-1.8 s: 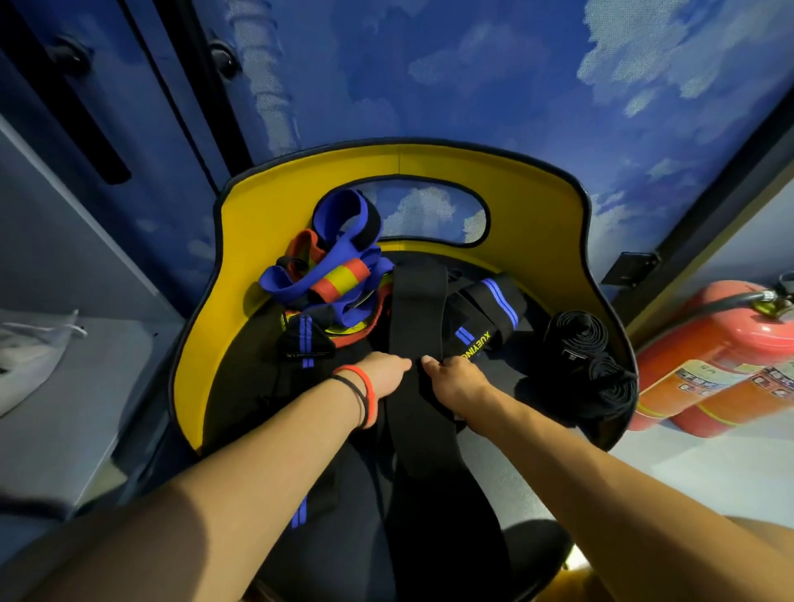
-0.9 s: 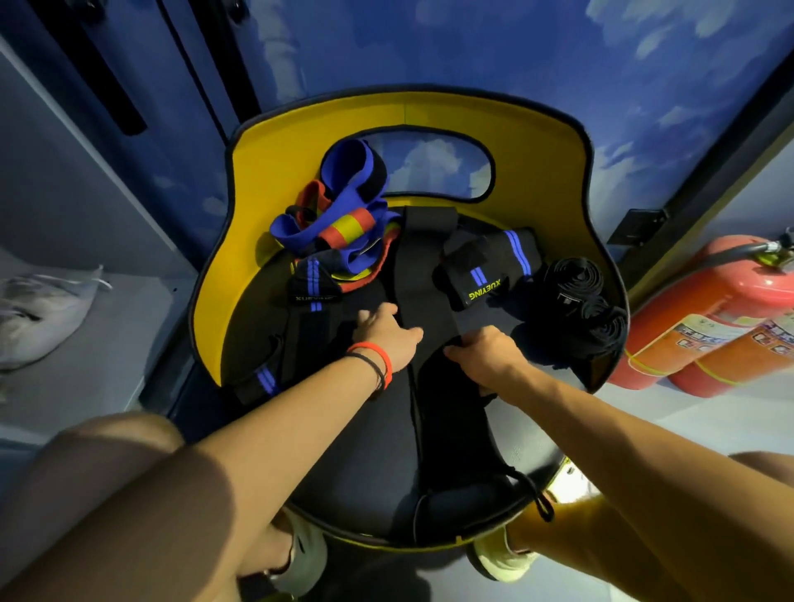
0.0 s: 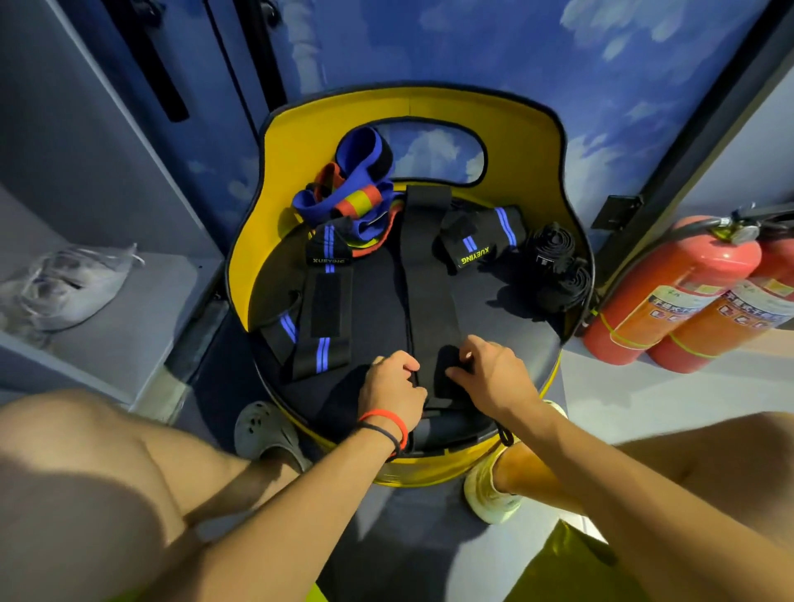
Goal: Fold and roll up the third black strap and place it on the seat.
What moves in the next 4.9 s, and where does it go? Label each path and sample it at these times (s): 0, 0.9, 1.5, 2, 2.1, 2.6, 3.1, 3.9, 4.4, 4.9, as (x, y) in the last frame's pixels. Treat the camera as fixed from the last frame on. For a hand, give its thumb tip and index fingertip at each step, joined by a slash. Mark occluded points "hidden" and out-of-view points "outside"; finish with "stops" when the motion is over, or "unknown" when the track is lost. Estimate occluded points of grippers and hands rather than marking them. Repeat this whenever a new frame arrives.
plain black strap: (433, 317) (430, 298) (430, 300) (430, 297) (430, 298) (428, 295) (427, 290) (432, 304) (432, 302) (429, 296)
left hand: (417, 388)/(420, 368) (428, 397)/(428, 387) (423, 416)/(424, 409) (424, 409)/(422, 396) (426, 404)/(423, 387) (422, 380)/(417, 386) (421, 360)/(405, 356) (426, 393)/(420, 388) (424, 355)/(408, 364) (429, 368)/(418, 358)
right hand: (448, 367)/(465, 359) (447, 409)/(440, 403) (449, 411)/(452, 400) (448, 404)/(451, 396) (450, 401)/(449, 391) (445, 372)/(454, 371) (449, 384)/(450, 363) (451, 387)/(449, 383) (451, 390)/(451, 365) (449, 373)/(456, 359)

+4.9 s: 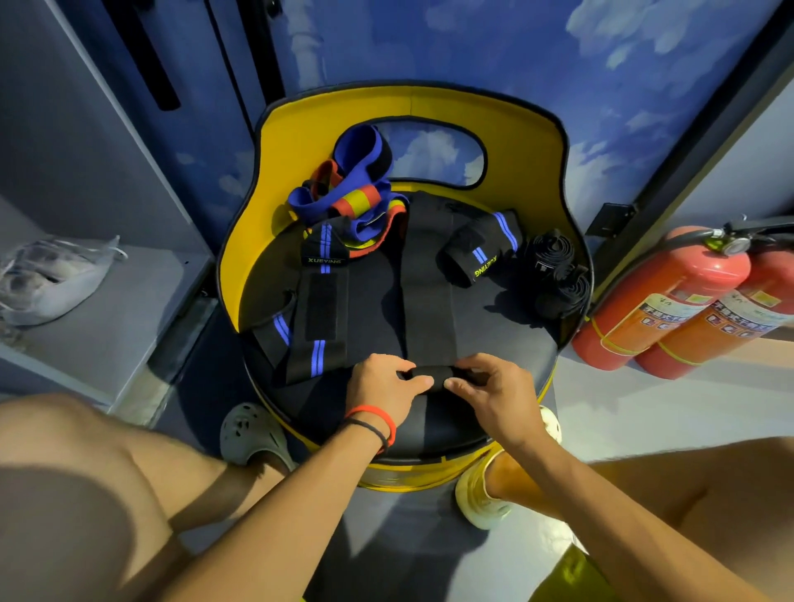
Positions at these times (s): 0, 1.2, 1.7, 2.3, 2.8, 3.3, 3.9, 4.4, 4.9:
plain black strap: (429, 300) (422, 298) (423, 329) (425, 322) (424, 315) (420, 307) (429, 349) (430, 331) (424, 337)
left hand: (428, 374)/(416, 364) (418, 355)/(399, 342) (419, 391)/(390, 419) (421, 354)/(397, 344) (396, 343)/(407, 343) (415, 353)/(398, 340) (427, 372)/(409, 371) (422, 332)/(406, 344) (432, 365)/(407, 381)
right hand: (448, 379)/(455, 365) (436, 353)/(444, 350) (432, 379)/(459, 405) (443, 417)/(435, 378) (436, 380)/(437, 349) (436, 333)/(444, 350) (448, 340)/(465, 372) (437, 378)/(443, 344) (442, 356)/(459, 392)

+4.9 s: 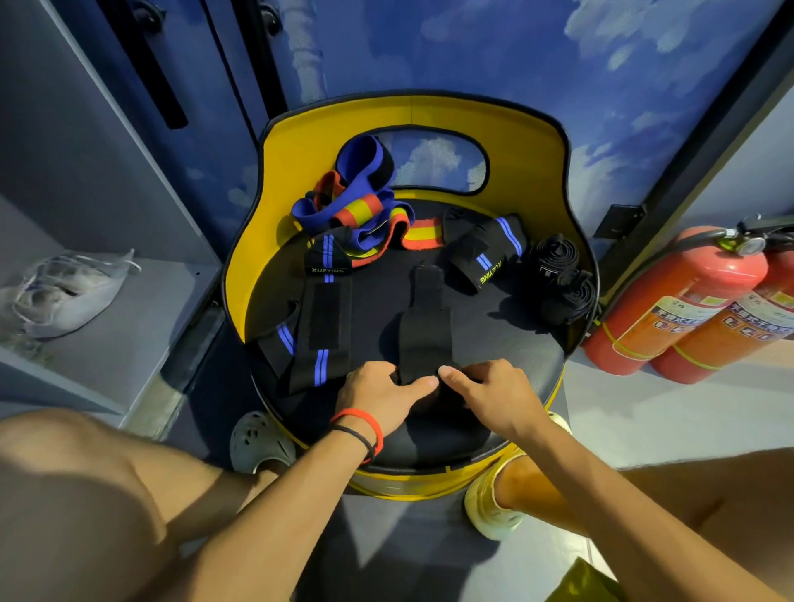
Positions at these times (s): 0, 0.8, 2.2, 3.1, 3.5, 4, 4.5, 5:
plain black strap: (426, 345) (423, 356) (435, 328) (429, 372) (421, 354) (412, 325) (405, 312) (443, 320)
left hand: (434, 374)/(410, 390) (430, 341)/(396, 362) (427, 296)/(424, 310) (433, 369)/(418, 365) (421, 317)/(402, 331) (389, 315)/(396, 310) (385, 307)/(393, 297) (438, 308)/(425, 315)
right hand: (443, 365)/(462, 401) (426, 404)/(443, 357) (434, 362)/(442, 304) (440, 398)/(436, 346) (446, 397)/(441, 337) (416, 368)/(424, 299) (411, 342)/(418, 294) (425, 354)/(452, 311)

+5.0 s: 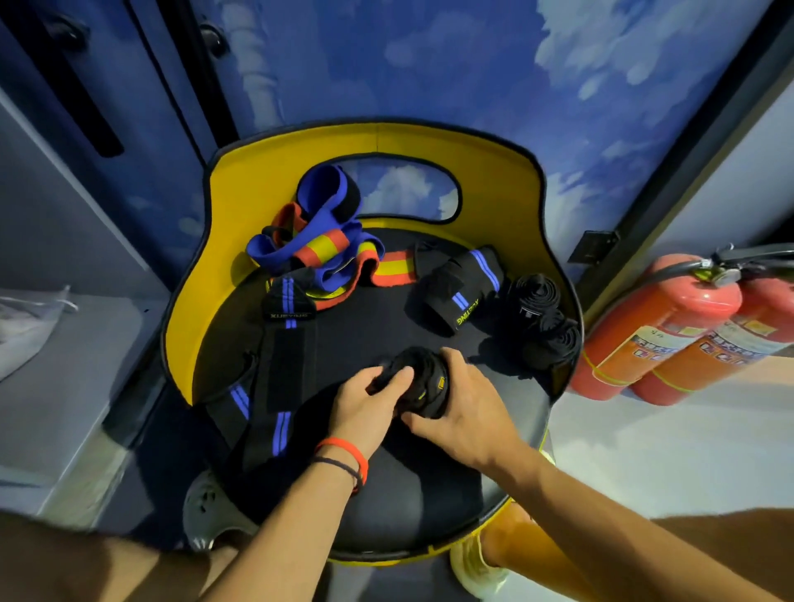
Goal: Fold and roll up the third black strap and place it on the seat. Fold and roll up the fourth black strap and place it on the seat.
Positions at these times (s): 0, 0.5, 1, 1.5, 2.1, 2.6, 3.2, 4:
plain black strap: (419, 380) (472, 344) (474, 324) (475, 267) (492, 269) (506, 261) stops
black wrap with blue stripes: (463, 288) (463, 288) (469, 273) (408, 282) (401, 314) (382, 308) (398, 381) (364, 361)
left hand: (413, 365)/(400, 366) (432, 308)/(441, 305) (461, 299)/(463, 270) (404, 298)/(409, 268) (400, 326)/(402, 295) (378, 329)/(389, 280) (332, 408)/(340, 410) (281, 334)/(299, 322)
right hand: (400, 418)/(429, 364) (459, 372)/(479, 325) (479, 349)/(480, 301) (475, 278)/(479, 249) (494, 270)/(485, 241) (427, 277)/(416, 276) (450, 350)/(448, 332) (441, 342)/(452, 327)

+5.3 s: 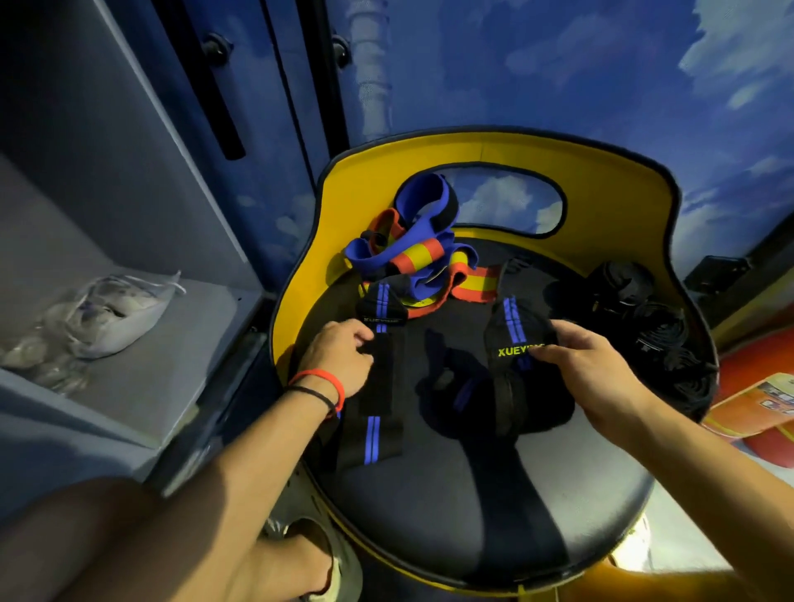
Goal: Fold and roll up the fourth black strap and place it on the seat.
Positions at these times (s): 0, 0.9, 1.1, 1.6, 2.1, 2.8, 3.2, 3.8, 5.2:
black wrap with blue stripes: (519, 366) (503, 397) (502, 395) (491, 367) (482, 322) (485, 308) (473, 265) (528, 316) (516, 352)
black wrap with blue stripes: (375, 379) (421, 422) (427, 420) (433, 398) (441, 357) (458, 389) (524, 456) hidden (542, 347)
left hand: (369, 358)/(372, 340) (397, 356)/(373, 346) (397, 342)/(385, 336) (416, 319)/(409, 321) (440, 285)/(431, 287) (471, 270)/(458, 269) (437, 205)/(430, 218) (478, 119)/(456, 61) (494, 294)/(492, 284)
right hand: (531, 353)/(514, 329) (506, 367)/(494, 370) (503, 357)/(492, 365) (499, 324)/(491, 327) (500, 289)/(476, 295) (502, 271)/(498, 261) (503, 258)/(515, 237) (605, 119)/(583, 88) (528, 294)/(529, 333)

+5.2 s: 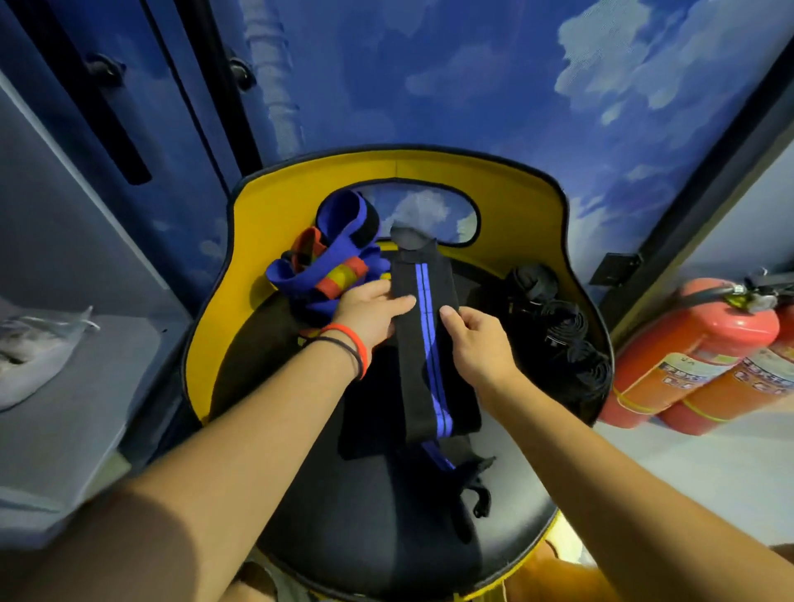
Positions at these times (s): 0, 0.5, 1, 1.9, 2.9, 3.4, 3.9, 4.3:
black wrap with blue stripes: (437, 360) (425, 392) (431, 406) (434, 413) (435, 413) (437, 416) (437, 416) (436, 409)
black wrap with blue stripes: (431, 357) (423, 392) (429, 406) (433, 413) (435, 413) (437, 416) (437, 416) (436, 409)
left hand: (410, 305)/(410, 296) (417, 302)/(400, 289) (421, 343)/(408, 319) (421, 411)/(414, 381) (431, 531)/(428, 528) (414, 561)/(426, 530) (416, 551)/(422, 525) (411, 518)/(417, 510)
right hand: (442, 303)/(447, 340) (441, 359)/(446, 382) (450, 376)/(458, 386) (454, 499)/(437, 473) (455, 577)/(445, 551) (458, 546)/(451, 529) (455, 555)/(448, 535) (463, 565)/(449, 531)

